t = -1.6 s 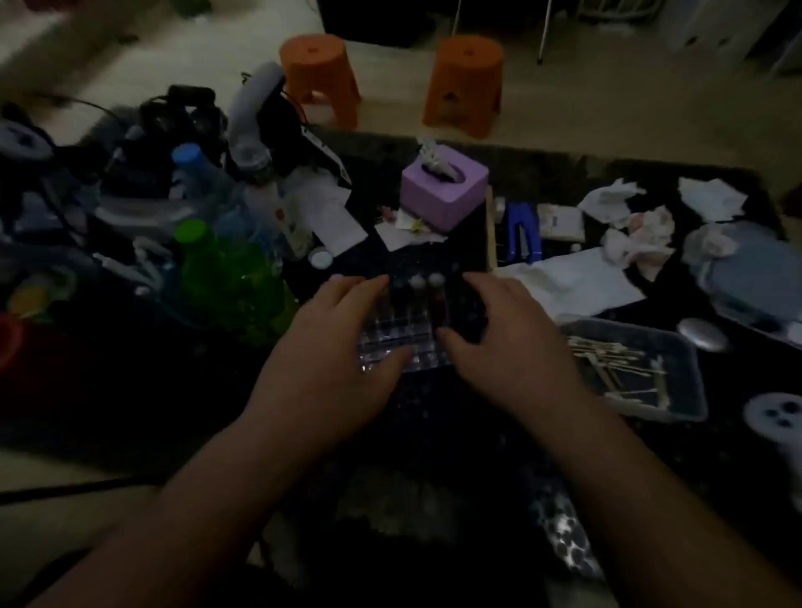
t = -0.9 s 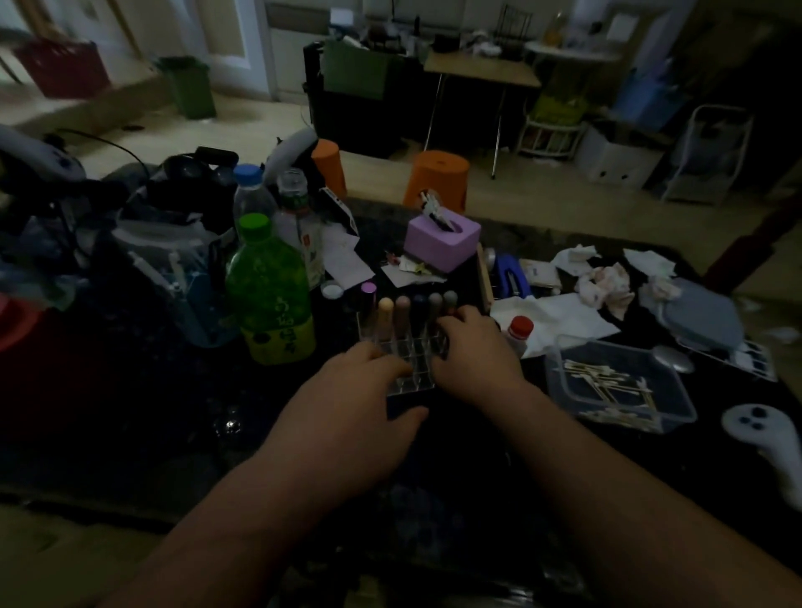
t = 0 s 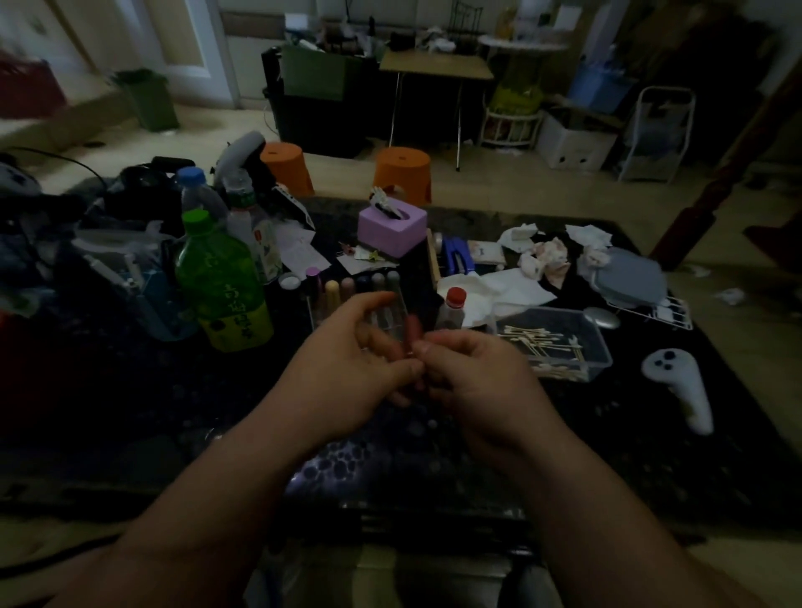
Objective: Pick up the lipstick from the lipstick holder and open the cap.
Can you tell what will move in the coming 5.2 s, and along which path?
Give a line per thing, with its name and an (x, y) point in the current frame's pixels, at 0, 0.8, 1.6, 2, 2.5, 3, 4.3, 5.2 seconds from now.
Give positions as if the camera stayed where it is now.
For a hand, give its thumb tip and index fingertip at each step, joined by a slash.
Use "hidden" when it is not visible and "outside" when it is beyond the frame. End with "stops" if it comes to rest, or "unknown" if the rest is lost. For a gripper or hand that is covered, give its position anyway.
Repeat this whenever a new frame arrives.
red lipstick: (416, 351) (417, 364) (433, 348) (428, 357) (445, 360) (441, 362) (410, 338) (393, 311)
dark red lipstick cap: (414, 330) (406, 354) (388, 336) (405, 363) (385, 368) (391, 376) hidden hidden
left hand: (423, 368)/(402, 295) (408, 338)/(410, 356) (385, 353)/(373, 338) (407, 380)/(408, 355) (403, 382)/(398, 369) (389, 375)/(385, 390) (421, 339)/(414, 329) (402, 310)/(403, 312)
right hand: (414, 346)/(415, 338) (416, 375)/(424, 368) (417, 359)/(427, 358) (416, 369)/(421, 361) (432, 370)/(440, 368) (428, 372)/(441, 372) (406, 355)/(408, 345) (418, 309)/(410, 352)

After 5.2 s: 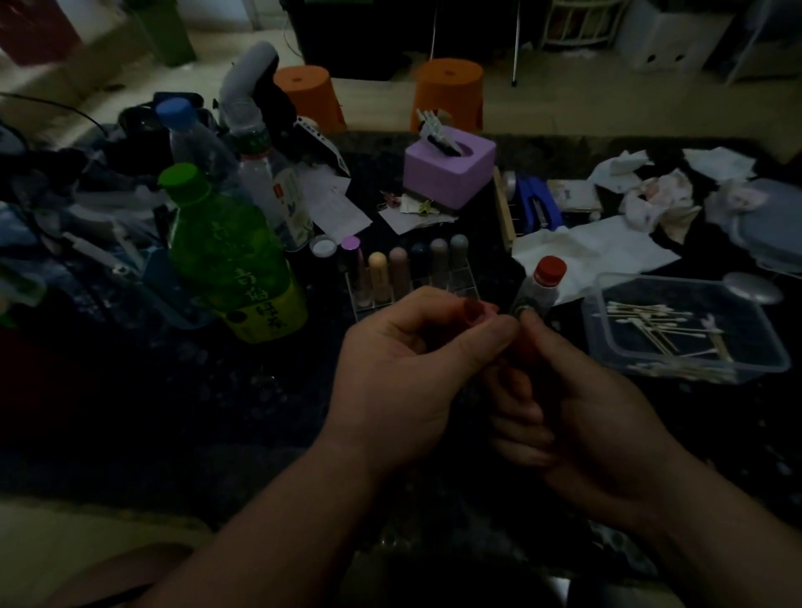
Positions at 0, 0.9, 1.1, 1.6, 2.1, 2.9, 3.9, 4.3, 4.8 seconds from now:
red lipstick: (477, 315) (482, 313) (488, 320) (554, 340) (538, 370) (515, 388) (498, 328) (489, 327) (490, 351)
left hand: (504, 329)/(499, 324) (504, 332)/(500, 324) (507, 341)/(498, 329) (454, 348)/(441, 347) (463, 395)/(454, 378) (472, 401)/(458, 371) (496, 340)/(494, 335) (494, 339)/(488, 335) (459, 392)/(437, 343)
right hand: (520, 316)/(511, 388) (518, 335)/(467, 348) (483, 367)/(480, 351) (520, 352)/(520, 359) (503, 386)/(509, 389) (487, 399)/(492, 397) (481, 371)/(471, 352) (478, 378)/(463, 358) (475, 364)/(482, 360)

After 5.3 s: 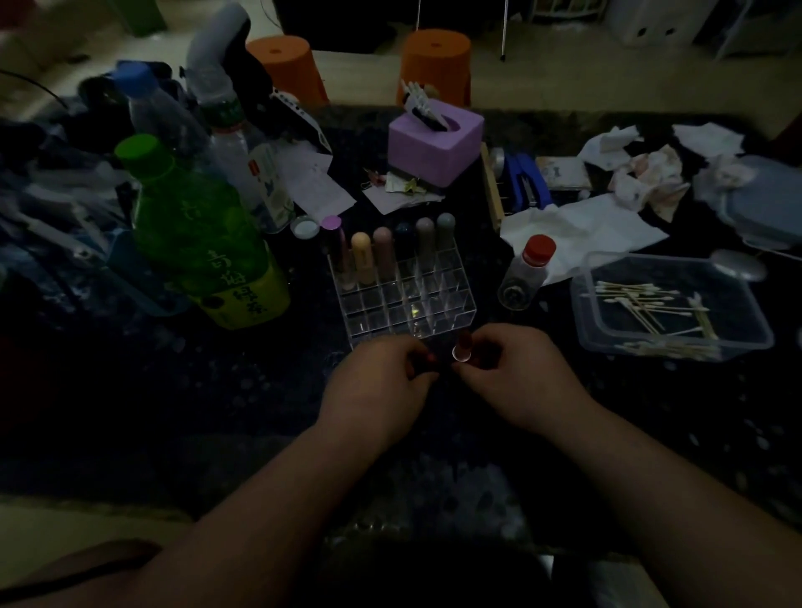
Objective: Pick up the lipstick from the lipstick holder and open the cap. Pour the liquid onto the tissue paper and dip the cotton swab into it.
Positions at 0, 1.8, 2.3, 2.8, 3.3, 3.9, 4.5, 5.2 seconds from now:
large white tissue sheet: (583, 231) (709, 100) (669, 252) (635, 380) (561, 425) (707, 211) (533, 199) (535, 204)
small square white tissue piece: hidden hidden hidden hidden hidden (427, 349) (484, 385) (510, 483)
left hand: (438, 368)/(435, 356) (487, 295)/(470, 241) (699, 530)/(627, 287) (527, 412)/(507, 408) (489, 312)/(475, 355) (406, 272)/(415, 289) (493, 326)/(485, 330) (456, 442)/(446, 419)
right hand: (450, 358)/(456, 354) outside unknown

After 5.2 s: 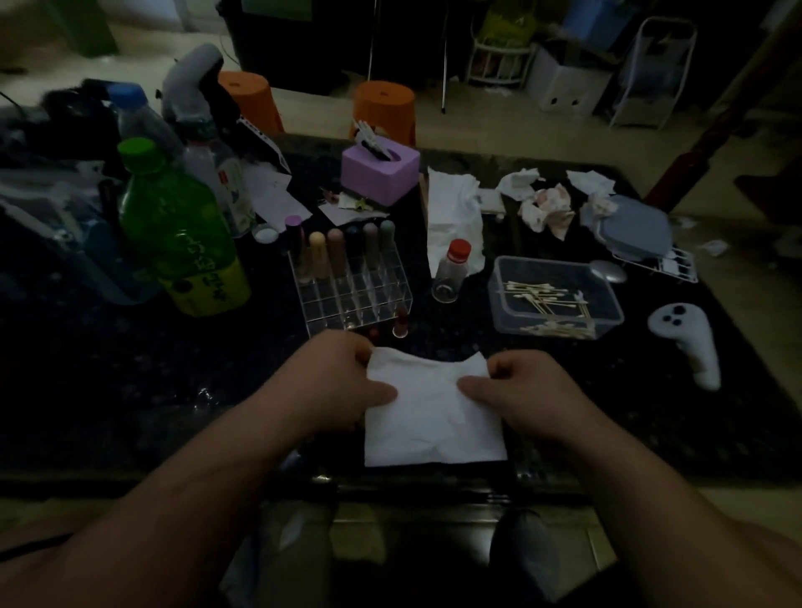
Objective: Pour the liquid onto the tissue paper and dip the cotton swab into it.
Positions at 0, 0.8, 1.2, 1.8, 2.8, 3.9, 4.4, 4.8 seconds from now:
small clear bottle with blue label: (450, 276) (450, 274) (459, 256) (453, 325) (431, 375) (431, 364) (431, 364) (437, 376)
red bottle cap: (459, 249) (459, 250) (471, 229) (468, 292) (463, 305) (421, 301) (414, 321) (403, 390)
left hand: (393, 388)/(385, 371) (432, 315)/(404, 354) (416, 324)/(410, 328) (473, 345)/(454, 323) (448, 391)/(435, 364) (420, 321)/(420, 282) (422, 343)/(417, 309) (411, 407)/(405, 381)
right hand: (461, 378)/(485, 398) (443, 258)/(473, 217) (448, 248)/(464, 218) (440, 324)/(463, 253) (458, 322)/(462, 287) (425, 319)/(445, 235) (428, 343)/(432, 248) (442, 409)/(428, 359)

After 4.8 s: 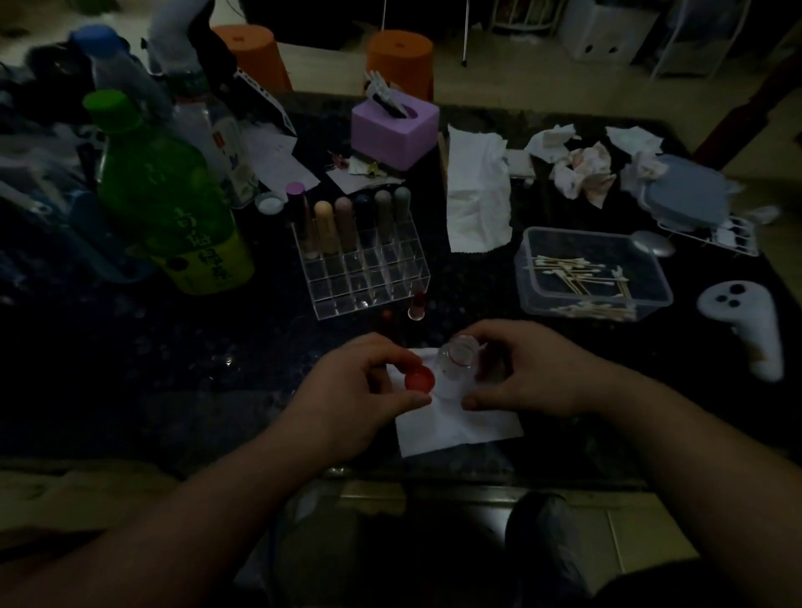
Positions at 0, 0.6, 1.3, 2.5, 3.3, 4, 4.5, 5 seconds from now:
small clear bottle with blue label: (457, 365) (478, 353) (507, 315) (526, 298) (535, 309) (541, 313) (541, 319) (525, 329)
red bottle cap: (420, 380) (417, 387) (412, 328) (435, 306) (444, 318) (449, 325) stops
left hand: (428, 400)/(422, 371) (429, 379)/(420, 381) (421, 340)/(419, 310) (456, 344)/(448, 291) (464, 351)/(454, 301) (468, 357)/(457, 307) (472, 362)/(462, 315) (471, 359)/(461, 313)
right hand: (463, 402)/(448, 346) (467, 379)/(464, 345) (487, 344)/(489, 322) (547, 341)/(520, 264) (560, 354)/(521, 267) (565, 358)/(525, 271) (567, 369)/(524, 280) unknown

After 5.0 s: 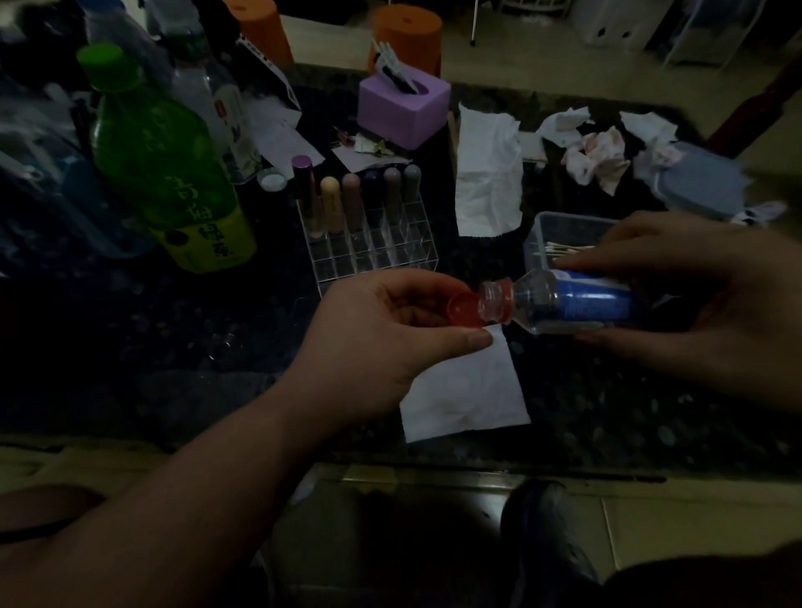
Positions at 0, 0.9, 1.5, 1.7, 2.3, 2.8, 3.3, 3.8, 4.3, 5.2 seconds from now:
small clear bottle with blue label: (543, 313) (514, 329) (488, 243) stops
red bottle cap: (467, 310) (475, 311) (457, 302) (449, 297) (463, 312) (487, 327) (511, 306) (505, 306) stops
left hand: (486, 343)/(478, 295) (491, 348)/(484, 297) (472, 333)/(462, 284) (466, 328)/(456, 282) (473, 337)/(461, 301) (495, 347)/(489, 323) (491, 414)/(482, 363) (505, 469)/(483, 363) (511, 445)/(471, 339) (495, 380)/(485, 344)

